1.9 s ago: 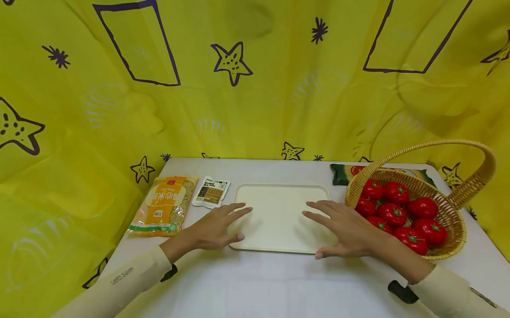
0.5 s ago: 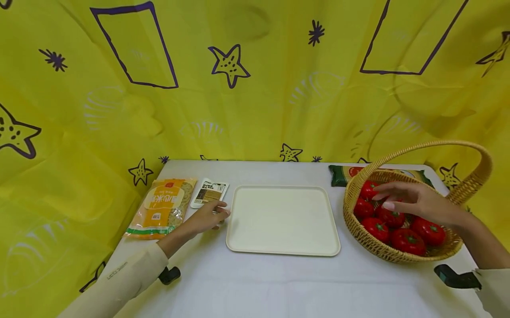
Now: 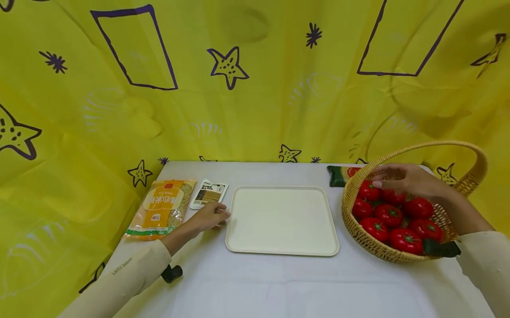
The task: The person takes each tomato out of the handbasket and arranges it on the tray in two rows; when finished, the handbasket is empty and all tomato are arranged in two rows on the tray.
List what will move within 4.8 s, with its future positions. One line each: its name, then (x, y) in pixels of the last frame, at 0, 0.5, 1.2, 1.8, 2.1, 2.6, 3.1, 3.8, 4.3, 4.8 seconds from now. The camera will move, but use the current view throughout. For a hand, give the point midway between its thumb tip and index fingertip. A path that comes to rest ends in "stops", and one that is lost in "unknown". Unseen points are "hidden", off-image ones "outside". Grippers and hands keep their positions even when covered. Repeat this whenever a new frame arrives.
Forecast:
red tomato: (368, 191) (368, 191) (368, 191) (368, 190) (369, 190) (369, 189) (373, 187) (377, 187) (380, 192) (383, 203)
right hand: (379, 179) (375, 180) (369, 188) (369, 189) (369, 190) (369, 188) (373, 184) (379, 182) (382, 188) (384, 199)

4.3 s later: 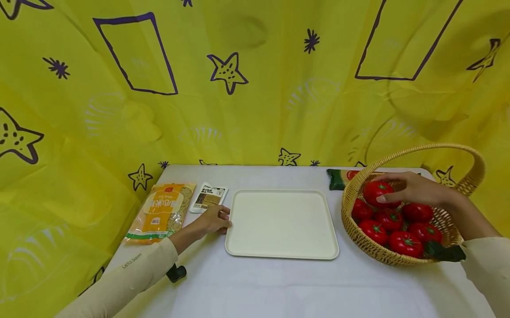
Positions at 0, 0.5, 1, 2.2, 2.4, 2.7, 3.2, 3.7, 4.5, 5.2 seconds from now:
red tomato: (379, 194) (382, 206) (375, 223) (327, 229) (319, 225) (305, 218) (292, 206) (281, 200) (268, 198) (259, 195)
right hand: (380, 190) (383, 202) (376, 219) (326, 229) (319, 225) (305, 217) (291, 206) (280, 200) (267, 197) (259, 193)

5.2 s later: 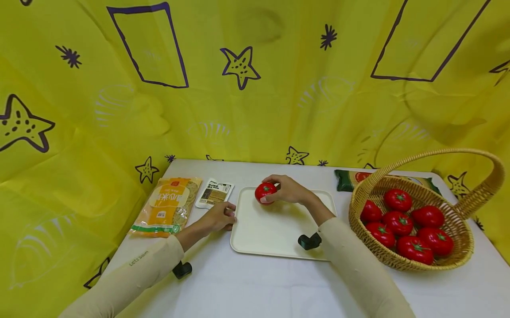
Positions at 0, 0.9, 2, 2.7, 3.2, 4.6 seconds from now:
red tomato: (266, 193) (254, 191) stops
right hand: (266, 192) (254, 188) (253, 187) (254, 188) (258, 186) (274, 193)

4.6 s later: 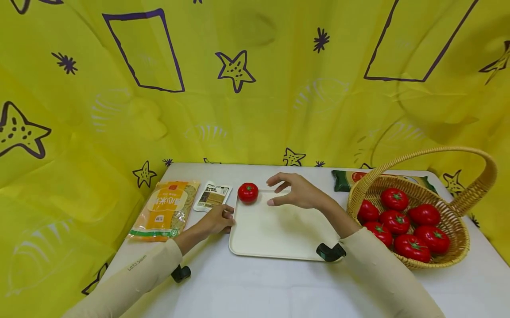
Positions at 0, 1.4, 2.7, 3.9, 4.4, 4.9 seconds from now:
right hand: (271, 194) (371, 223) (394, 181) (393, 195) stops

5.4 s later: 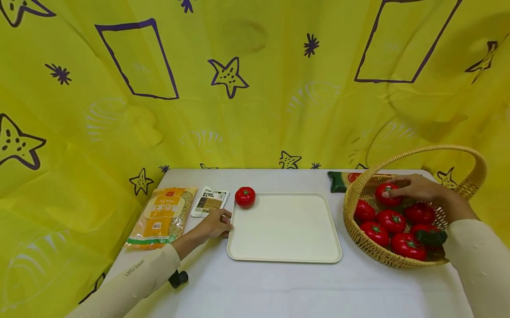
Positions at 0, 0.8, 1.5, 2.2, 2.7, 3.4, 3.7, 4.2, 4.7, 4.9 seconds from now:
red tomato: (389, 194) (390, 193) (394, 200) (394, 210) (391, 219) (377, 230) (365, 231) (343, 233) (318, 234) (310, 231)
right hand: (391, 190) (391, 188) (395, 194) (394, 203) (390, 213) (374, 225) (362, 227) (340, 231) (316, 231) (308, 229)

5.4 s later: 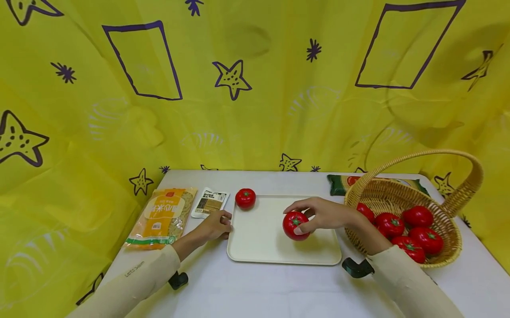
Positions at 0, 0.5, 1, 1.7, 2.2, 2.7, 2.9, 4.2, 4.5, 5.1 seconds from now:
red tomato: (296, 225) (287, 221) (281, 216) (279, 216) (278, 215) (275, 210) (272, 208) (269, 198) stops
right hand: (295, 223) (284, 218) (278, 213) (276, 214) (276, 215) (275, 210) (273, 208) (268, 195) stops

